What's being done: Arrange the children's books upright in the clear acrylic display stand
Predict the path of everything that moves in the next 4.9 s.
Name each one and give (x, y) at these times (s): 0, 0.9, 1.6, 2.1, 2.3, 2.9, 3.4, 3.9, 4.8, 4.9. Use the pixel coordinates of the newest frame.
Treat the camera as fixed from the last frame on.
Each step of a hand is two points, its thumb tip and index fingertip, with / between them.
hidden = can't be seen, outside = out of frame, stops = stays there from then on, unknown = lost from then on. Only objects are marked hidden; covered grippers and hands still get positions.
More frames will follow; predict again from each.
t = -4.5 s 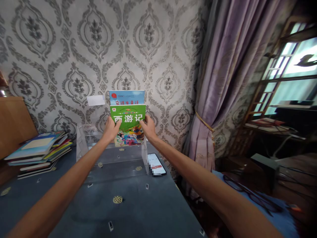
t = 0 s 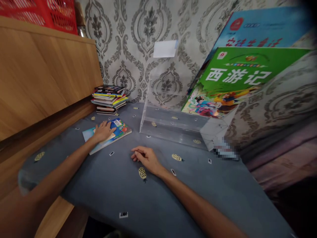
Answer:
teal little carp picture book: (106, 134) (115, 145) (118, 146) stops
left hand: (114, 127)/(111, 123) (130, 170)/(138, 147) (130, 165)/(136, 149) (128, 169)/(136, 149) (129, 165)/(137, 149) (129, 167)/(137, 149) (129, 164)/(137, 149) (129, 163)/(137, 150) (129, 166)/(137, 149) (129, 166)/(137, 149)
right hand: (134, 153)/(130, 152) (141, 148)/(136, 146) (146, 156)/(139, 153) (144, 157)/(137, 155) (144, 157)/(137, 154) (144, 157)/(137, 155) (144, 157)/(137, 156) (143, 159)/(136, 158) (138, 177)/(137, 178) (138, 177)/(137, 178)

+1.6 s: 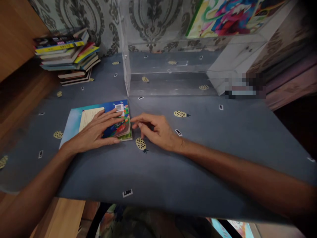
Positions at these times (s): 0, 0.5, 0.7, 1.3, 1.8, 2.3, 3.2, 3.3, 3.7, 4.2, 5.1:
right hand: (140, 125)/(129, 125) (138, 127)/(127, 127) (138, 127)/(128, 126) (137, 128)/(127, 128) (137, 128)/(128, 128) (136, 131)/(126, 131) (135, 153)/(135, 152) stops

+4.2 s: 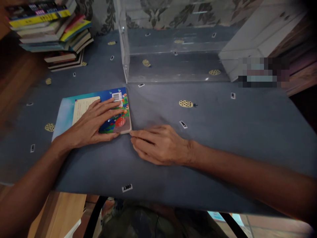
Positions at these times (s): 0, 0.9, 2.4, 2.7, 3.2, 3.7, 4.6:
teal little carp picture book: (93, 113) (91, 115) (87, 119) (86, 119) (87, 119) (103, 141) (138, 184)
left hand: (119, 134)/(126, 111) (120, 133)/(126, 111) (81, 105)/(86, 97) (80, 106)/(86, 97) (82, 107)/(86, 98) (89, 130)/(91, 120) (101, 205)/(115, 190)
right hand: (135, 145)/(137, 145) (134, 146)/(136, 146) (132, 142)/(133, 145) (130, 143)/(133, 145) (130, 143)/(133, 143) (153, 138)/(149, 135) (174, 132)/(156, 125)

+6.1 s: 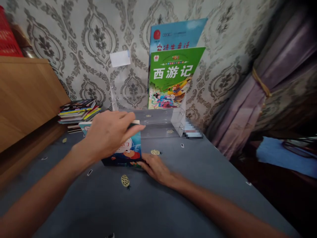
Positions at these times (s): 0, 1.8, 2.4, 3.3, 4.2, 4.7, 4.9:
teal little carp picture book: (117, 144) (112, 149) (126, 139) (141, 125) (168, 61) (169, 65) (169, 64)
right hand: (137, 162)/(137, 164) (142, 168)/(141, 167) (152, 161)/(149, 156) (160, 145)/(158, 141) (182, 89)/(179, 82) stops

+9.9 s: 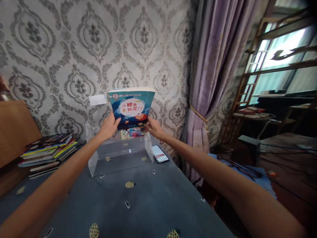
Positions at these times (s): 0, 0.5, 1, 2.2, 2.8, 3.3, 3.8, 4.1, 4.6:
teal little carp picture book: (131, 109) (132, 108) (132, 109) (133, 112) (132, 113) (132, 113) (133, 114) (133, 114) (132, 120)
left hand: (119, 118)/(116, 109) (120, 117)/(117, 107) (121, 119)/(116, 109) (122, 121)/(118, 111) (121, 122)/(118, 114) (122, 123)/(118, 114) (122, 124)/(119, 117) stops

